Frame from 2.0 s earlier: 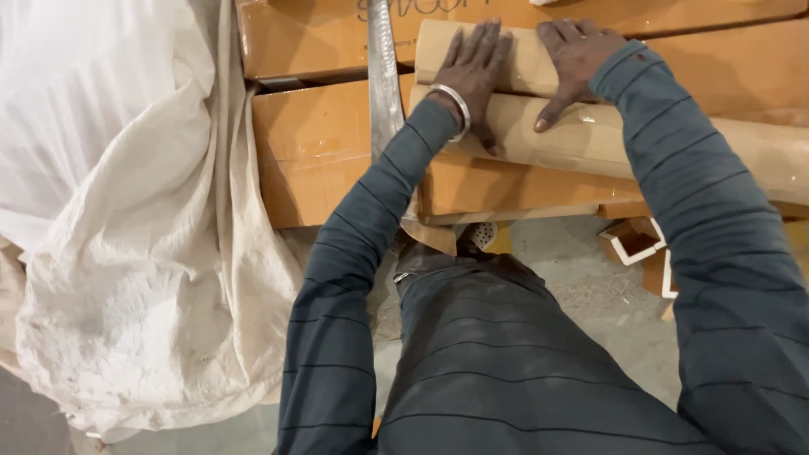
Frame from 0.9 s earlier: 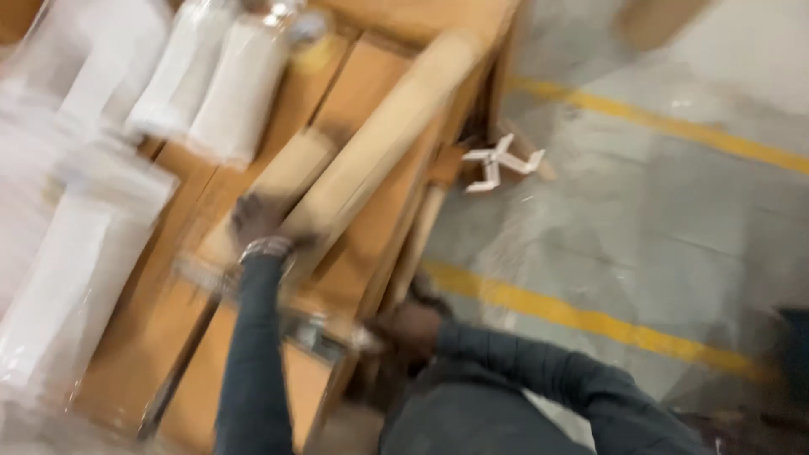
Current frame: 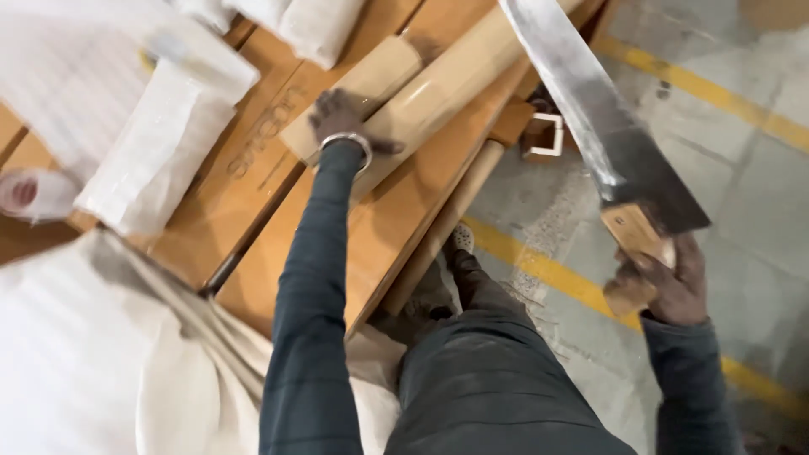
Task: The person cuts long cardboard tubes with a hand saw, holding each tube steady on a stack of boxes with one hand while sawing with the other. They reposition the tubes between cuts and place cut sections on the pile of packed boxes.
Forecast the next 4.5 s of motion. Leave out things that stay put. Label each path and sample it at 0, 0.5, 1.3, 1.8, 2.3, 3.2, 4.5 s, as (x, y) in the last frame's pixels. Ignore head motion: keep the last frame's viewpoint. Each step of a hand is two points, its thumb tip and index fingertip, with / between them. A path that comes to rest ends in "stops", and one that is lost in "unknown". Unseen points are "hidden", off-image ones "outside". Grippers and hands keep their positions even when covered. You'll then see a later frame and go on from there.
hand saw with wooden handle: (604, 126) (507, 83) (494, 82) (500, 79) (488, 80) (471, 79) (480, 75)
long cardboard tube: (458, 76) (461, 70) (460, 72) (457, 76) (452, 83) (445, 93) (447, 96)
short cardboard tube: (354, 96) (366, 85) (366, 87) (364, 89) (367, 90) stops
right hand: (640, 260)/(640, 225) (559, 149)/(567, 125) (540, 153)/(547, 117) (546, 152)/(551, 117) (533, 159)/(545, 122) (500, 144)/(512, 111) (519, 138)/(530, 102)

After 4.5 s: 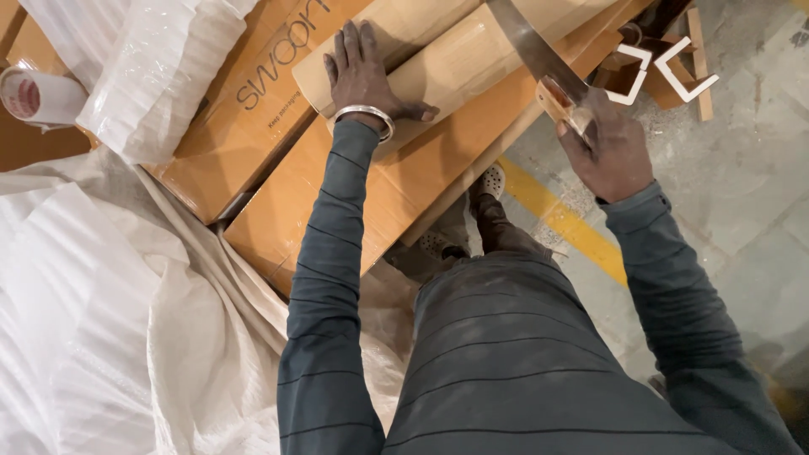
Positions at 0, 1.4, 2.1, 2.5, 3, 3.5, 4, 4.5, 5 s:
hand saw with wooden handle: (531, 48) (527, 40) (526, 54) (521, 45) (522, 35) (622, 47) (626, 42) (612, 54) (443, 123)
long cardboard tube: (487, 48) (488, 50) (488, 56) (490, 56) (485, 49) (507, 40) (519, 33) (514, 38) (423, 115)
short cardboard tube: (389, 32) (389, 37) (390, 41) (389, 42) (384, 34) (388, 29) (408, 8) stops
left hand: (431, 116)/(359, 22) (434, 120)/(361, 24) (436, 123)/(362, 26) (434, 122)/(362, 26) (434, 124)/(359, 24) (417, 111)/(345, 33) (371, 94)/(320, 72) (457, 113)/(434, 35) (386, 214)/(340, 162)
right hand: (564, 129)/(591, 84) (542, 112)/(561, 82) (545, 130)/(571, 98) (538, 120)/(562, 85) (535, 111)/(552, 84) (623, 149)/(637, 139) (624, 150)/(638, 146) (612, 167)/(627, 152) (517, 194)/(522, 165)

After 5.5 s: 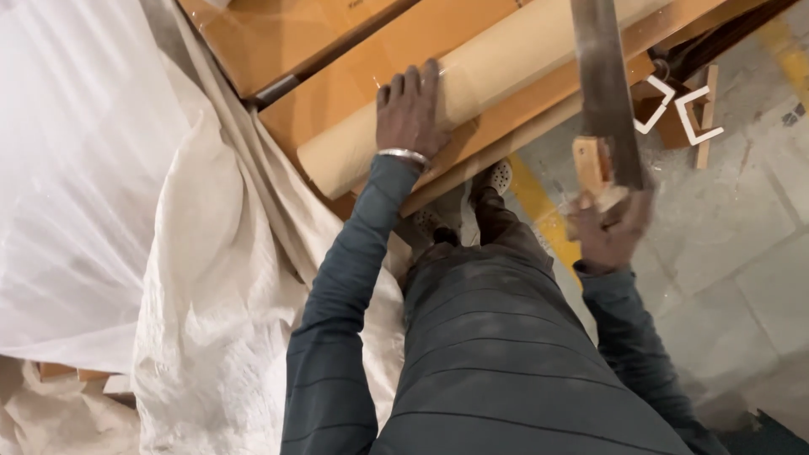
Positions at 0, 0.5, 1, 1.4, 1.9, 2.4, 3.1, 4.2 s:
hand saw with wooden handle: (604, 82) (520, 89) (492, 78) (493, 78) (493, 78) (494, 76) (492, 75) (472, 55)
long cardboard tube: (508, 57) (490, 56) (503, 48) (505, 48) (505, 46) (506, 46) (504, 44) (492, 56)
left hand: (446, 130)/(425, 58) (438, 113)/(425, 39) (446, 113)/(432, 35) (447, 113)/(433, 35) (448, 111)/(434, 31) (448, 111)/(435, 30) (446, 108)/(433, 27) (441, 121)/(429, 45)
right hand: (584, 192)/(608, 166) (521, 180)/(520, 164) (504, 164)/(513, 127) (504, 163)/(514, 124) (504, 162)/(516, 123) (504, 162)/(513, 125) (504, 155)/(506, 123) (485, 163)/(503, 147)

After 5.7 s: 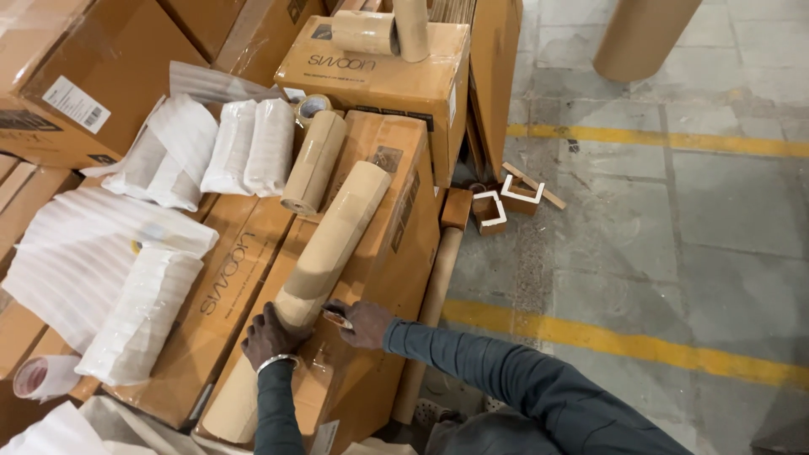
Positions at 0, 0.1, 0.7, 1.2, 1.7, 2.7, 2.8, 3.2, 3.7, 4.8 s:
hand saw with wooden handle: (307, 301) (306, 298) (305, 300) (307, 298) (306, 300) (298, 286) (299, 287) (299, 287) (305, 284) (311, 281)
long cardboard tube: (311, 281) (310, 278) (307, 281) (309, 282) (307, 283) (313, 268) (312, 268) (315, 265) (313, 265) (320, 268)
right hand: (345, 332)/(348, 311) (344, 332)/(346, 310) (342, 332)/(356, 326) (345, 332)/(346, 309) (342, 333)/(355, 320) (349, 314)/(357, 293) (350, 314)/(355, 290) (345, 314)/(328, 288) (353, 312)/(342, 280) (342, 306)/(336, 280)

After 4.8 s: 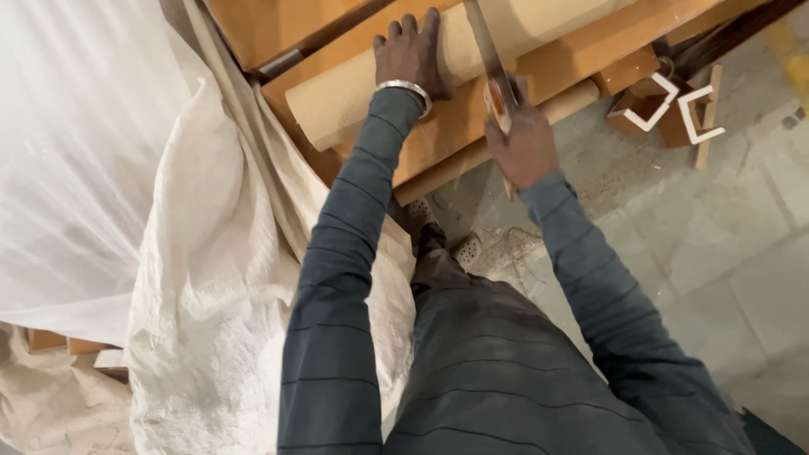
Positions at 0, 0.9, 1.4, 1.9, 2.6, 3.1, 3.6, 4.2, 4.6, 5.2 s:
hand saw with wooden handle: (485, 44) (479, 41) (480, 52) (482, 44) (491, 48) (479, 40) (488, 47) (495, 52) (485, 45) (498, 74)
long cardboard tube: (503, 30) (514, 57) (501, 46) (502, 40) (506, 39) (514, 49) (507, 39) (473, 54) (507, 46) (509, 54)
left hand: (441, 87)/(429, 7) (453, 118)/(436, 47) (441, 77)/(439, 23) (449, 68)/(448, 42) (452, 84)/(454, 11) (463, 105)/(446, 46) (451, 76)/(445, 18) (463, 90)/(452, 40) (451, 71)/(450, 22) (465, 96)/(460, 30)
right hand: (489, 117)/(511, 75) (486, 116)/(522, 67) (485, 123)/(506, 75) (481, 92)/(505, 90) (492, 121)/(508, 74) (486, 105)/(521, 52) (490, 117)/(512, 98) (493, 101)/(514, 103) (488, 107)/(507, 59) (501, 149)/(534, 104)

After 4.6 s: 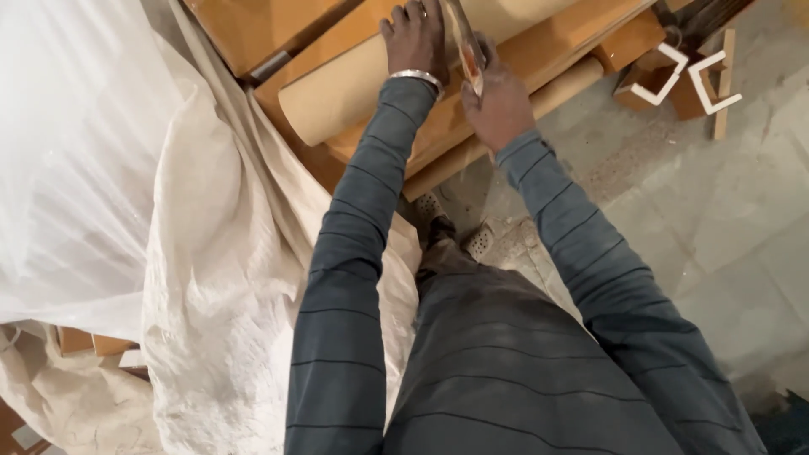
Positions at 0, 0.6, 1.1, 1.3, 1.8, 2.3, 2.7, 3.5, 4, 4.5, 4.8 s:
hand saw with wooden handle: (459, 19) (475, 48) (459, 17) (451, 19) (465, 52) (459, 16) (455, 20) (465, 39) (453, 26) (462, 50) (467, 50)
left hand: (431, 49)/outside (447, 75)/(435, 5) (420, 29)/outside (428, 57)/outside (437, 75)/outside (438, 77)/(423, 4) (432, 59)/(416, 2) (445, 81)/outside (421, 43)/outside (431, 77)/outside (444, 88)/(430, 6)
right hand: (467, 83)/(483, 32) (483, 126)/(515, 77) (463, 86)/(474, 41) (462, 81)/(477, 30) (479, 128)/(501, 81) (466, 79)/(492, 77) (466, 91)/(478, 41) (478, 121)/(508, 75) (465, 95)/(483, 89) (476, 130)/(494, 97) (481, 128)/(500, 89)

